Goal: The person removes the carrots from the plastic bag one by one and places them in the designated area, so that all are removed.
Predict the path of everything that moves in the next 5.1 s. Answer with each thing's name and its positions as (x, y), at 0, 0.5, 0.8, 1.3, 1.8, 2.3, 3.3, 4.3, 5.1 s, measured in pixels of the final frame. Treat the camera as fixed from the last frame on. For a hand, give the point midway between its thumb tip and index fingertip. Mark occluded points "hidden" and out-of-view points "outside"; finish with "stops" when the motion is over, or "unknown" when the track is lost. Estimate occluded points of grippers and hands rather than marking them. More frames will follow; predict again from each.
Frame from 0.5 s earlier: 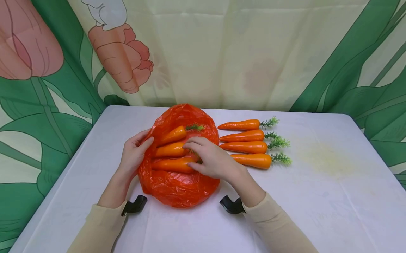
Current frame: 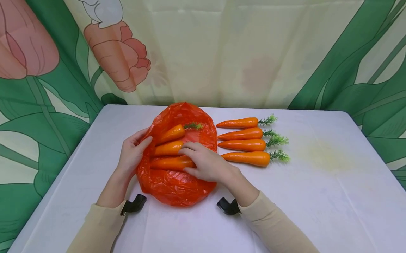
orange carrot with green leaves: (176, 163) (174, 164) (174, 164) (174, 164) (175, 163) (188, 150) (216, 144) (257, 135) (288, 127)
right hand: (182, 163) (182, 165) (183, 166) (183, 166) (184, 163) (198, 152) (224, 147) (269, 137) (296, 129)

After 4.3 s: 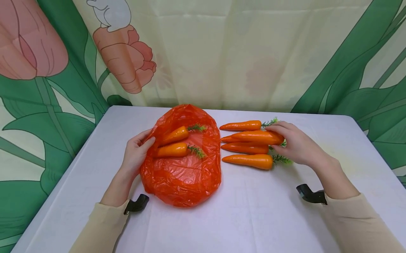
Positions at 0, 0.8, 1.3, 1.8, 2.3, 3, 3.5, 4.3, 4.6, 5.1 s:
orange carrot with green leaves: (260, 137) (291, 130) (301, 132) (301, 136) (301, 133) stops
right hand: (273, 139) (300, 132) (311, 134) (311, 138) (311, 133) (312, 132) (311, 133) (295, 121) (275, 120) (241, 121)

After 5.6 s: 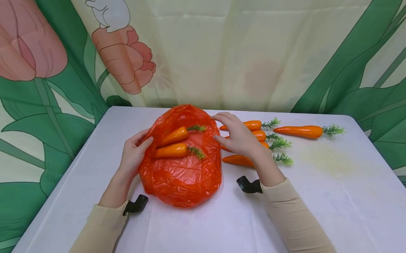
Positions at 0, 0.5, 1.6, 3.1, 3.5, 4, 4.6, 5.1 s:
orange carrot with green leaves: (173, 151) (173, 151) (173, 151) (175, 151) (175, 152) (177, 155) (179, 155) (186, 147)
right hand: (214, 128) (194, 131) (179, 150) (180, 153) (178, 153) (186, 153) (186, 153) (194, 146)

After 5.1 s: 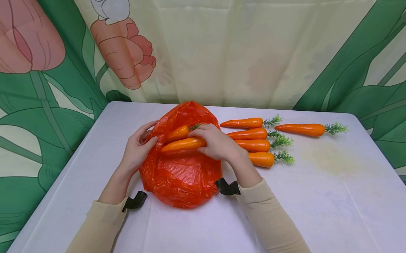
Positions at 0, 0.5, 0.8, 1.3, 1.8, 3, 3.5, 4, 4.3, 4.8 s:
orange carrot with green leaves: (187, 144) (195, 136) (201, 135) (217, 136) (240, 139) (302, 130) (314, 134) (321, 143) (316, 147) (315, 147)
right hand: (195, 143) (204, 137) (210, 135) (226, 139) (249, 140) (311, 133) (323, 136) (328, 144) (324, 149) (329, 150)

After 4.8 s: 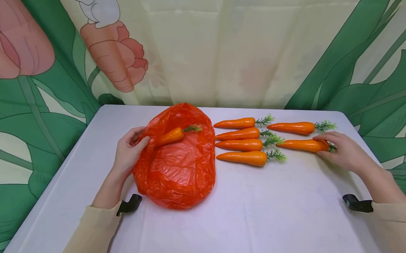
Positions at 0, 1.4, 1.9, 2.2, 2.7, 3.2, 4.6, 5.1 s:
right hand: (319, 147) (311, 141) (313, 143) (301, 138) (242, 134) (202, 135) (176, 138) (176, 140)

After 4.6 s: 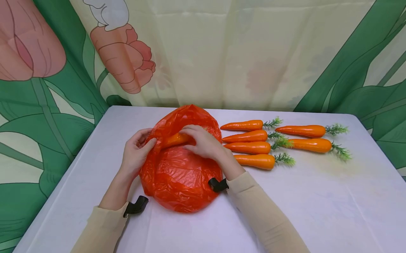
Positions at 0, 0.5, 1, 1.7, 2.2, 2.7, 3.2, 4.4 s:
orange carrot with green leaves: (177, 140) (177, 143) (177, 147) (177, 150) (179, 149) (190, 140) (209, 138) (272, 143)
right hand: (182, 140) (182, 142) (180, 147) (183, 149) (184, 148) (198, 140) (218, 138) (280, 145)

